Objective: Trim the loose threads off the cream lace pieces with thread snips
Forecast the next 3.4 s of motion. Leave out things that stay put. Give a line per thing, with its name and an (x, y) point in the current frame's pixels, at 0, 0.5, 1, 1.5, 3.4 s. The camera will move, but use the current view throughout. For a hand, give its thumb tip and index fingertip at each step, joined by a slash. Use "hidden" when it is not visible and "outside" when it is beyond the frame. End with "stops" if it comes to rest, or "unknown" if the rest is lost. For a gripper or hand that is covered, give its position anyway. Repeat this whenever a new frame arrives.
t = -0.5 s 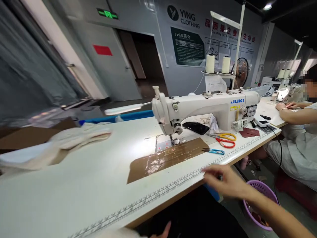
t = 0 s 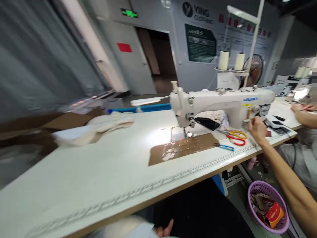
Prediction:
thin cream tie band: (249, 118) (208, 148) outside outside outside
right hand: (252, 122)/(251, 121) (211, 146)/(213, 139) outside outside outside

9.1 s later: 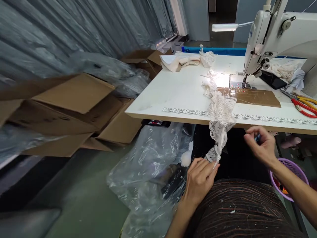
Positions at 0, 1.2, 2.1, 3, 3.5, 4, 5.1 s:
blue thread snips: (257, 139) (222, 151) (223, 157) (225, 161) (226, 165) (218, 170) (231, 147)
small stack of cream lace pieces: hidden (212, 166) (215, 160) (218, 167) (219, 172) (212, 180) (214, 180)
left hand: (217, 165)/(219, 168) (216, 154)/(214, 157) (203, 140)/(201, 136) (215, 165)/(214, 163) (218, 168)/(214, 174) (214, 172)/(214, 171) (213, 164)/(216, 163)
right hand: (244, 132)/(246, 133) (222, 144)/(221, 160) (216, 161)/(222, 161) (216, 162)/(222, 170) (217, 167)/(223, 175) (216, 164)/(220, 179) (223, 148)/(225, 151)

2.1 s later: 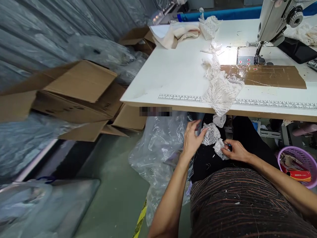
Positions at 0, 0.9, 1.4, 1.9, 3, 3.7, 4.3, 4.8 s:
blue thread snips: (228, 146) (230, 151) (231, 157) (223, 160) (237, 137) (234, 137) (237, 149) (226, 142)
small stack of cream lace pieces: (220, 149) (223, 157) (224, 164) (217, 171) (219, 170) (220, 162) (215, 165) (214, 164)
left hand: (207, 128)/(204, 124) (220, 155)/(219, 154) (222, 160)/(218, 164) (218, 163)/(218, 161) (217, 154)/(221, 153) (225, 145)/(227, 148) (227, 149)/(224, 150) (223, 148)/(224, 148)
right hand: (221, 150)/(227, 150) (220, 153)/(227, 160) (221, 159)/(228, 167) (221, 155)/(225, 169) (228, 138)/(231, 140) (221, 139)/(223, 137) (225, 152)/(223, 153) (221, 141)/(229, 152)

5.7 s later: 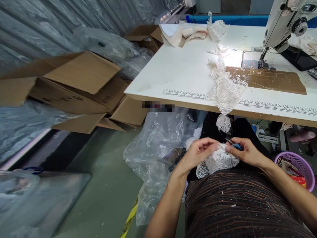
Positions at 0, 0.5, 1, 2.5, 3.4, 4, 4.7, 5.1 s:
blue thread snips: (235, 145) (240, 130) (229, 154) (243, 148) (223, 144) (224, 142) (238, 131) (233, 169)
chain of cream lace pieces: (225, 91) (225, 91) (225, 91) (220, 110) (214, 105) (214, 94) (216, 95) (220, 97)
small stack of cream lace pieces: (217, 161) (214, 161) (222, 164) (221, 171) (216, 162) (216, 155) (216, 150) (219, 170)
left hand: (217, 143)/(218, 144) (218, 150)/(218, 152) (221, 158)/(218, 150) (226, 156)/(220, 155) (221, 148)/(220, 150) (222, 146)/(219, 151) (223, 134)/(218, 136) (221, 160)/(225, 154)
right hand: (225, 148)/(226, 150) (231, 131)/(233, 135) (221, 159)/(218, 161) (226, 149)/(223, 136) (219, 140)/(220, 153) (222, 140)/(222, 145) (227, 131)/(228, 137) (227, 172)/(225, 175)

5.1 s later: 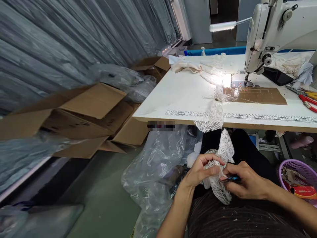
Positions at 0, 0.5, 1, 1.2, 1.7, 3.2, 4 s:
blue thread snips: (231, 178) (219, 157) (219, 158) (222, 157) (247, 142) (228, 159) (231, 160)
small stack of cream lace pieces: (218, 180) (213, 175) (211, 172) (212, 172) (213, 167) (217, 168) (215, 169)
left hand: (219, 169)/(223, 164) (217, 161)/(219, 163) (218, 160)/(218, 164) (219, 160)/(219, 163) (211, 164)/(209, 153) (215, 167)/(216, 166) (215, 166)/(212, 165)
right hand: (226, 182)/(224, 185) (217, 153)/(219, 165) (217, 156)/(221, 166) (216, 155)/(220, 163) (239, 145)/(242, 149) (219, 165)/(221, 165) (219, 166)/(227, 160)

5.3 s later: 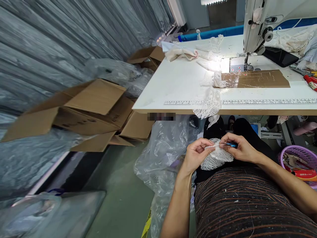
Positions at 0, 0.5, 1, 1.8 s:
left hand: (217, 148)/(213, 147) (216, 148)/(214, 149) (215, 146)/(213, 147) (213, 146)/(207, 139)

